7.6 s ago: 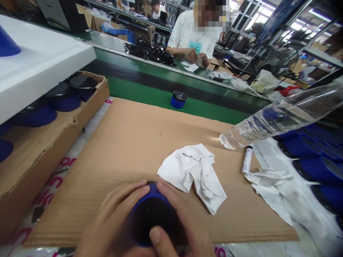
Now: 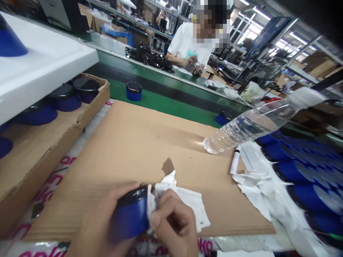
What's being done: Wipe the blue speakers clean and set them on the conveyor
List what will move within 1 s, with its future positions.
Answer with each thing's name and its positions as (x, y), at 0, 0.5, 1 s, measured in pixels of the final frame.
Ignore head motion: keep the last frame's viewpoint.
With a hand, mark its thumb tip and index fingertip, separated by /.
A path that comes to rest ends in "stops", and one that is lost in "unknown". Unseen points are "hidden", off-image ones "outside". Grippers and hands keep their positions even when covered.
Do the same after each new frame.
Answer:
white wiping cloth: (180, 202) (181, 227) (187, 229)
blue speaker with black top: (130, 213) (125, 212) (125, 203)
left hand: (140, 216)/(137, 189) (137, 215)/(130, 186) (138, 208)/(128, 184)
right hand: (146, 215)/(152, 234) (140, 233)/(139, 239) (143, 216)/(140, 223)

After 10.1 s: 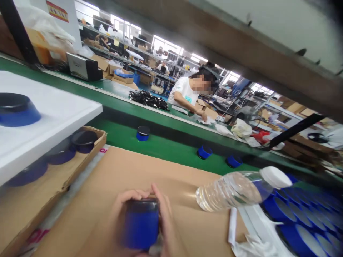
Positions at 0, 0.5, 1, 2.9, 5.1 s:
white wiping cloth: (164, 249) (164, 249) (164, 249) (162, 203) (176, 202)
blue speaker with black top: (142, 223) (150, 226) (152, 231) (145, 246) (161, 244)
right hand: (144, 248)/(153, 188) (153, 228)/(160, 191) (163, 214)/(152, 196) (155, 239)/(149, 236) (151, 246)/(147, 213)

